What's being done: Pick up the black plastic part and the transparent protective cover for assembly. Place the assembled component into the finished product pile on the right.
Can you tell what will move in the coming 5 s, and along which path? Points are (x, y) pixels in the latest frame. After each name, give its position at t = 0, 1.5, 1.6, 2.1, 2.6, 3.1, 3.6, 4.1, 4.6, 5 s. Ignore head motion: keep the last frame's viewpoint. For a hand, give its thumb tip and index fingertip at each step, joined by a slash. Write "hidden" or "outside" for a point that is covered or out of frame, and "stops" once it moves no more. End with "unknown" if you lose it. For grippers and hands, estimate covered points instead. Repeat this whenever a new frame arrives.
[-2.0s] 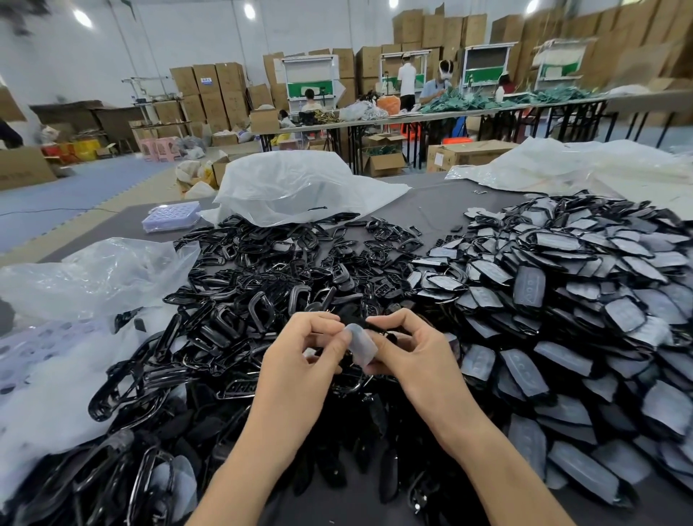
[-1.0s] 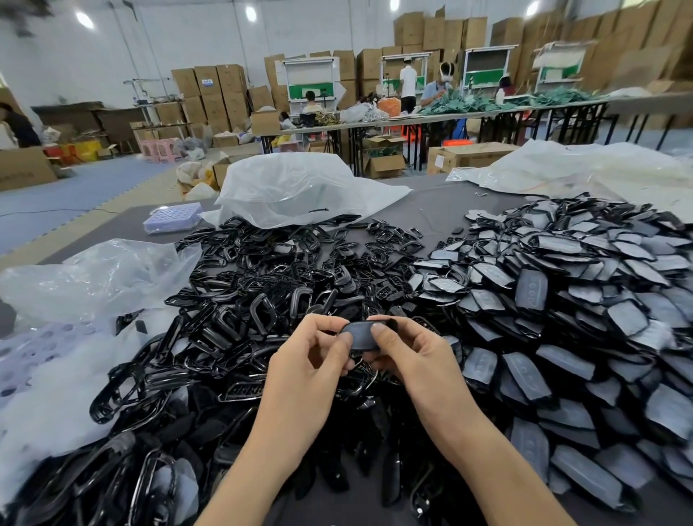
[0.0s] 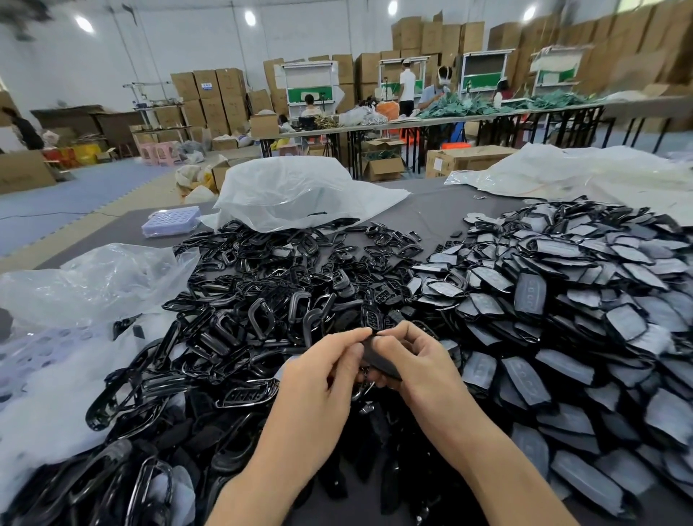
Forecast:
black plastic key fob frame: hidden hidden hidden (358, 348) (393, 314) (417, 304) (413, 318) (387, 327) (357, 333) (328, 357)
black plastic insert: hidden hidden hidden hidden hidden hidden hidden (335, 377) (326, 361) (313, 361)
left hand: (357, 345)/(378, 333) (336, 459)/(326, 397) (322, 428)/(307, 385) (274, 355)/(288, 336) (302, 303)/(297, 293) (321, 335)/(330, 324) (367, 444)/(365, 395) (327, 378)/(347, 356) (318, 365)/(334, 349) (311, 363)/(312, 356)
right hand: (366, 341)/(378, 349) (422, 297)/(450, 253) (380, 330)/(379, 285) (349, 344)/(349, 332) (381, 314)/(372, 307) (425, 294)/(414, 283) (403, 302)/(395, 293) (389, 321)/(378, 309) (373, 326)/(362, 316) (336, 345)/(321, 335)

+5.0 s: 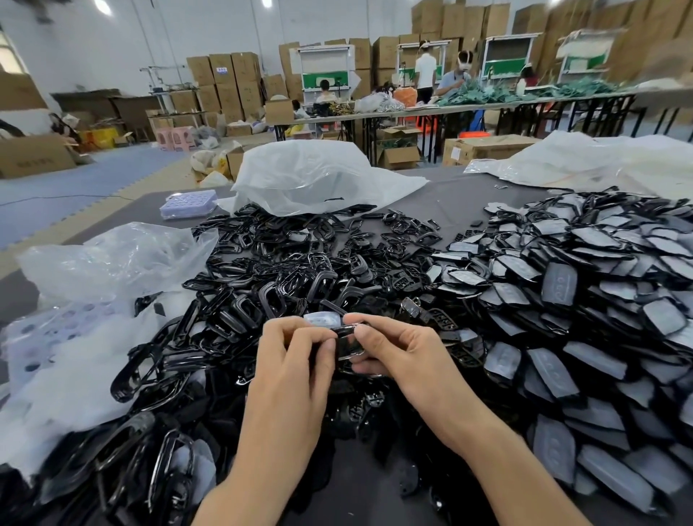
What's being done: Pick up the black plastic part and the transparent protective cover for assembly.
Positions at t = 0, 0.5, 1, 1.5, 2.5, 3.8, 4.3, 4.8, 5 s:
black plastic key fob frame: (349, 341) (342, 346) (390, 308) (385, 303) (364, 316) (362, 321) (360, 319) (367, 310) (374, 307)
black plastic insert: (334, 344) (333, 348) (381, 306) (380, 302) (359, 313) (355, 319) (353, 317) (360, 308) (368, 305)
translucent protective cover: (323, 320) (323, 320) (324, 321) (342, 315) (350, 341) (337, 344) (345, 344) (347, 342) (348, 334)
left hand: (332, 345)/(332, 338) (333, 346)/(338, 336) (324, 322)/(308, 303) (345, 316)/(345, 322) (335, 327)/(346, 334) (348, 334)/(348, 349) (358, 336)/(339, 372) (358, 332)/(356, 377) (351, 333)/(367, 333)
right hand: (357, 329)/(342, 318) (339, 352)/(331, 337) (393, 314)/(393, 302) (385, 307)/(386, 295) (369, 319)/(365, 307) (367, 320)/(360, 306) (365, 320)/(356, 308) (369, 320)/(362, 305) (377, 316)/(372, 301)

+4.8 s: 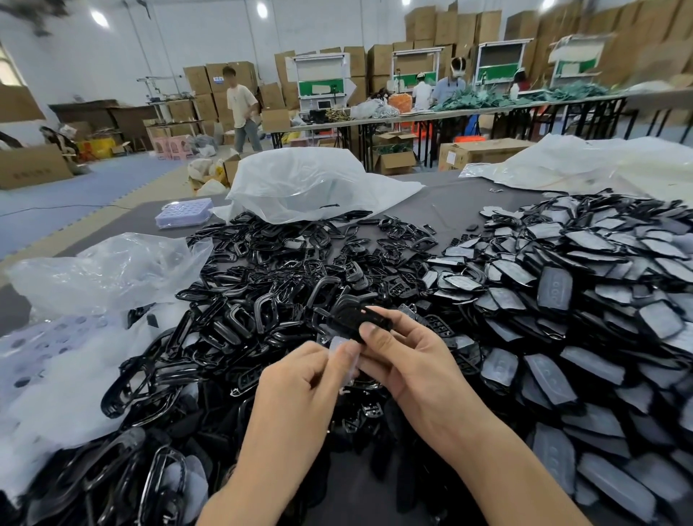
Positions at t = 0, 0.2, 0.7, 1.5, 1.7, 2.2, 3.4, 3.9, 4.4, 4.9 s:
black plastic key fob frame: (361, 319) (368, 316) (353, 331) (364, 316) (362, 318) (346, 331) (360, 319) (371, 315) (360, 317) (374, 311)
black plastic insert: (354, 317) (361, 314) (346, 330) (357, 314) (356, 316) (340, 330) (353, 316) (365, 312) (354, 315) (371, 308)
translucent protective cover: (341, 351) (342, 344) (339, 364) (351, 348) (351, 352) (331, 354) (341, 348) (350, 340) (339, 342) (345, 352)
left hand: (352, 341)/(351, 387) (345, 343)/(361, 342) (345, 348)/(347, 363) (335, 336)/(351, 332) (345, 346)/(354, 344) (338, 344)/(338, 370) (326, 329)/(342, 346) (318, 349)/(342, 323) (340, 340)/(347, 341) (326, 349)/(326, 362)

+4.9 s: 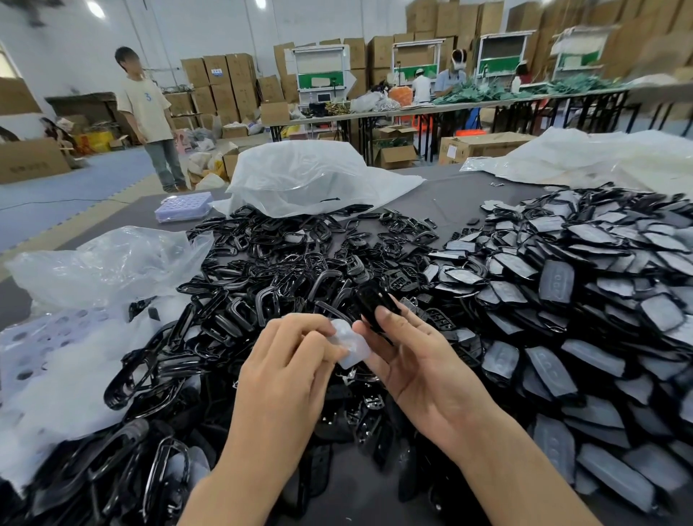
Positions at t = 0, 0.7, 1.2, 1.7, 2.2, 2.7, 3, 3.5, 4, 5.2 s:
black plastic key fob frame: (378, 303) (381, 301) (365, 309) (351, 329) (356, 320) (371, 312) (360, 316) (360, 315) (384, 305) (362, 316)
black plastic insert: (375, 299) (378, 297) (359, 307) (345, 329) (351, 317) (366, 309) (354, 314) (355, 311) (381, 302) (356, 313)
translucent protective cover: (349, 344) (361, 336) (351, 337) (350, 354) (351, 349) (359, 339) (355, 344) (350, 345) (366, 341) (355, 359)
left hand: (329, 341)/(329, 353) (371, 354)/(362, 338) (360, 344)/(354, 357) (346, 345)/(360, 353) (343, 344)/(345, 369) (354, 344)/(361, 345) (354, 342)/(358, 348) (349, 343)/(349, 358) (324, 331)/(324, 371) (345, 347)/(356, 369)
right hand: (375, 312)/(368, 302) (377, 312)/(368, 304) (369, 316)/(366, 299) (351, 332)/(349, 315) (358, 330)/(356, 310) (372, 324)/(370, 307) (363, 327)/(364, 307) (362, 326)/(360, 308) (383, 320)/(379, 307) (366, 328)/(361, 309)

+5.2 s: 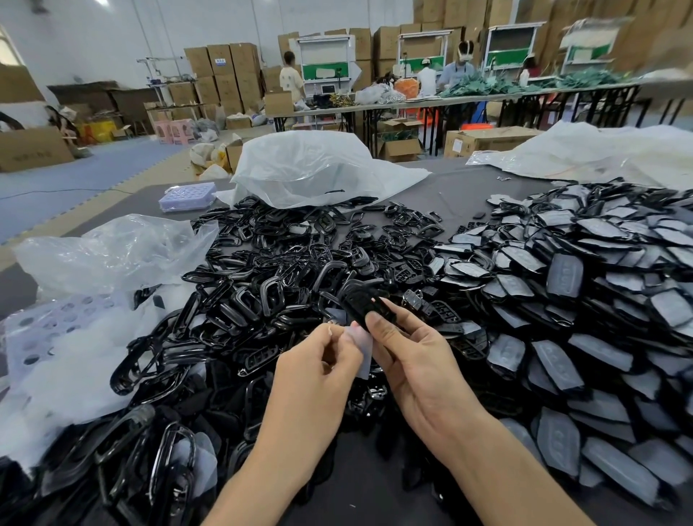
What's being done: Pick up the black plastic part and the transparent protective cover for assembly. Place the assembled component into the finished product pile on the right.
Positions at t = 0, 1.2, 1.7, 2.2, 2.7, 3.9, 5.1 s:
black plastic key fob frame: (367, 307) (395, 299) (372, 315) (351, 313) (362, 324) (391, 329) (352, 342)
black plastic insert: (362, 304) (388, 296) (365, 314) hidden hidden hidden hidden
translucent protective cover: (360, 349) (341, 319) (368, 340) (342, 326) (353, 325) (385, 331) (348, 342)
left hand: (350, 337)/(361, 359) (333, 324)/(336, 309) (347, 332)/(355, 326) (330, 321)/(320, 313) (339, 329)/(341, 320) (348, 336)/(368, 320) (326, 325)/(340, 325)
right hand: (371, 318)/(366, 299) (392, 307)/(399, 293) (371, 319)/(370, 308) (359, 318)/(350, 314) (362, 321)/(358, 313) (375, 315)/(383, 319) (354, 340)/(342, 327)

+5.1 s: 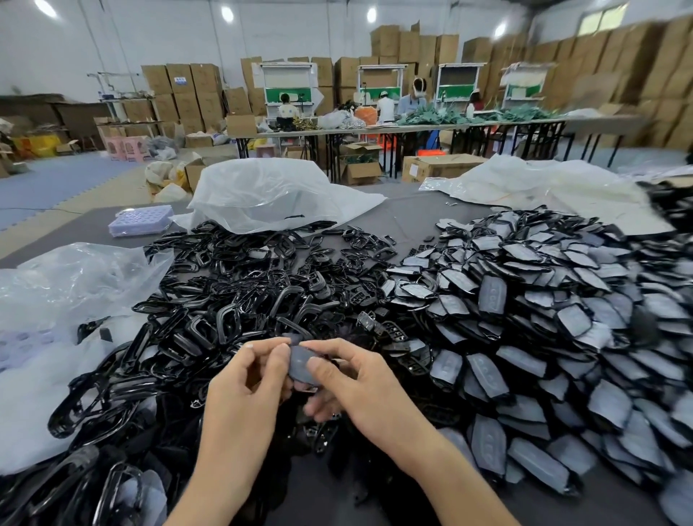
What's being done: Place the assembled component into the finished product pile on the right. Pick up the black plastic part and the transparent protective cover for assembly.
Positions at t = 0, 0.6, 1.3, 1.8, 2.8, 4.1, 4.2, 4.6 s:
black plastic insert: hidden (295, 344) (285, 350) (291, 340) (311, 355) (358, 325) (358, 324) (351, 323)
black plastic key fob frame: hidden hidden hidden (329, 341) (326, 345) (368, 327) (370, 326) (362, 327)
left hand: (281, 349)/(294, 348) (316, 411)/(295, 368) (282, 352)/(271, 345) (277, 339)/(284, 326) (299, 356)/(302, 348) (328, 382)/(332, 373) (313, 390)/(329, 374) (247, 376)/(248, 350)
right hand: (308, 362)/(296, 350) (418, 297)/(430, 260) (317, 369)/(318, 367) (334, 339)/(331, 333) (332, 341)/(329, 319) (366, 322)/(369, 318) stops

